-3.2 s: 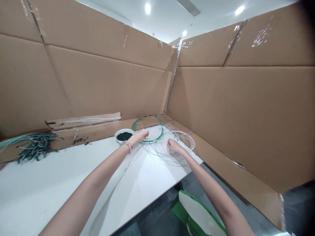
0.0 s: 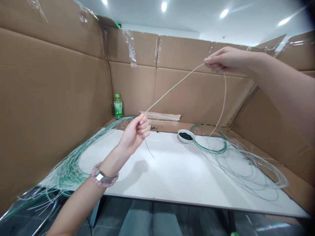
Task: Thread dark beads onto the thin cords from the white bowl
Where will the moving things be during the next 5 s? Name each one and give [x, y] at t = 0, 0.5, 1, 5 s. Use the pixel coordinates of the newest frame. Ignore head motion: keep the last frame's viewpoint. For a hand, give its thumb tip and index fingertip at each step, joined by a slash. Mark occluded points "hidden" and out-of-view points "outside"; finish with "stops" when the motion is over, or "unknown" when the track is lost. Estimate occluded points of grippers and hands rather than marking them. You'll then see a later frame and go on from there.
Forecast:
thin pale cord: [193, 71] [188, 80] [184, 88] [155, 155]
left hand: [143, 115]/[139, 125] [144, 114]/[140, 125] [141, 116]/[139, 126] [129, 143]/[123, 148]
right hand: [204, 62]/[210, 68] [202, 71]/[207, 75] unknown

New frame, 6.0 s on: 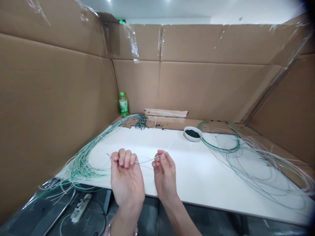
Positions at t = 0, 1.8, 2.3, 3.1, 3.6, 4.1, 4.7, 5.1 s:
thin pale cord: [146, 161] [154, 140] [166, 154] [138, 141] stops
pinch of dark beads: hidden hidden hidden hidden hidden hidden [189, 130] [178, 143]
left hand: [116, 156]/[116, 163] [107, 124]/[110, 126] [160, 146]/[160, 139] [156, 141]/[153, 146] [157, 143]/[153, 149] stops
right hand: [161, 154]/[157, 154] [205, 130]/[198, 131] [188, 137]/[183, 136] [191, 124]/[192, 122] [189, 135]/[190, 134] [188, 132]/[189, 130] [186, 131]/[186, 129] [176, 144]/[176, 143]

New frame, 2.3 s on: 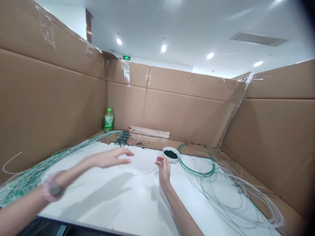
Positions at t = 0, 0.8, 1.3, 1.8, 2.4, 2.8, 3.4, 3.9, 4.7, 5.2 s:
thin pale cord: [138, 174] [111, 158] stops
pinch of dark beads: hidden hidden hidden hidden [165, 149] [153, 162] [154, 163] [153, 164] [155, 166] [154, 167]
left hand: [128, 161]/[131, 155] [131, 159]/[128, 165] [131, 162]/[127, 168] [131, 163]/[128, 170] stops
right hand: [163, 156]/[158, 156] [169, 144]/[171, 142] [167, 156]/[169, 155] [167, 153]/[169, 151] [164, 151]/[165, 149] [153, 165]/[154, 164] [155, 163]/[156, 163] [155, 163]/[156, 164] [158, 161]/[158, 161] [162, 161]/[163, 161]

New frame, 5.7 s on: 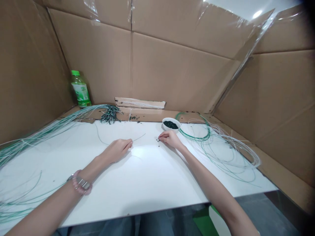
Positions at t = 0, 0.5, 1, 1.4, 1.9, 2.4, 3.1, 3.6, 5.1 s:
right hand: [158, 138]/[158, 137] [158, 135]/[158, 134] [159, 135]/[160, 134] [160, 138]/[161, 137] [160, 137]/[161, 136] [159, 137]/[161, 137] [166, 126]/[167, 124] [168, 124]/[169, 121] [164, 124]/[165, 122]

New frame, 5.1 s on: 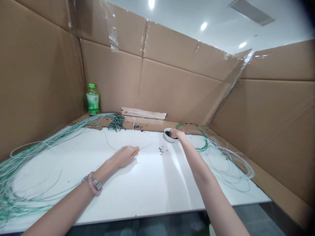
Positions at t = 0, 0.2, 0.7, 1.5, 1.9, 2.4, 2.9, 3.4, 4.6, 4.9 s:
right hand: [166, 134]/[167, 132] [166, 136]/[167, 134] [168, 134]/[168, 132] [162, 147]/[162, 145] [162, 146]/[162, 145] [167, 134]/[168, 132] [168, 137]/[169, 136] unknown

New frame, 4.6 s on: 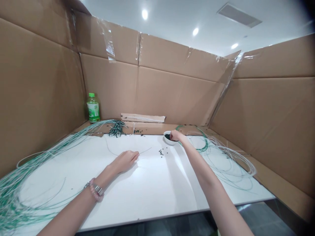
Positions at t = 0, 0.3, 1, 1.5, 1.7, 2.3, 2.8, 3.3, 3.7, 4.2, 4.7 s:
thin pale cord: [111, 152] [111, 152] [111, 152] [111, 153] [111, 152] [108, 146] [111, 150] [109, 150] [111, 151] [111, 151] [111, 154]
left hand: [137, 155]/[134, 162] [137, 155]/[134, 162] [137, 155]/[134, 162] [136, 156]/[134, 162] [137, 155]/[134, 162] [141, 151]/[140, 160] [147, 156]/[146, 162] [145, 154]/[145, 157] [146, 155]/[145, 159] stops
right hand: [167, 138]/[168, 136] [165, 139]/[165, 137] [162, 147]/[163, 145] [166, 141]/[166, 139] [170, 134]/[170, 132] [152, 139]/[151, 138] [149, 146]/[147, 149] [145, 156]/[147, 161] [145, 157]/[146, 162] [144, 157]/[146, 162] [146, 154]/[147, 158]

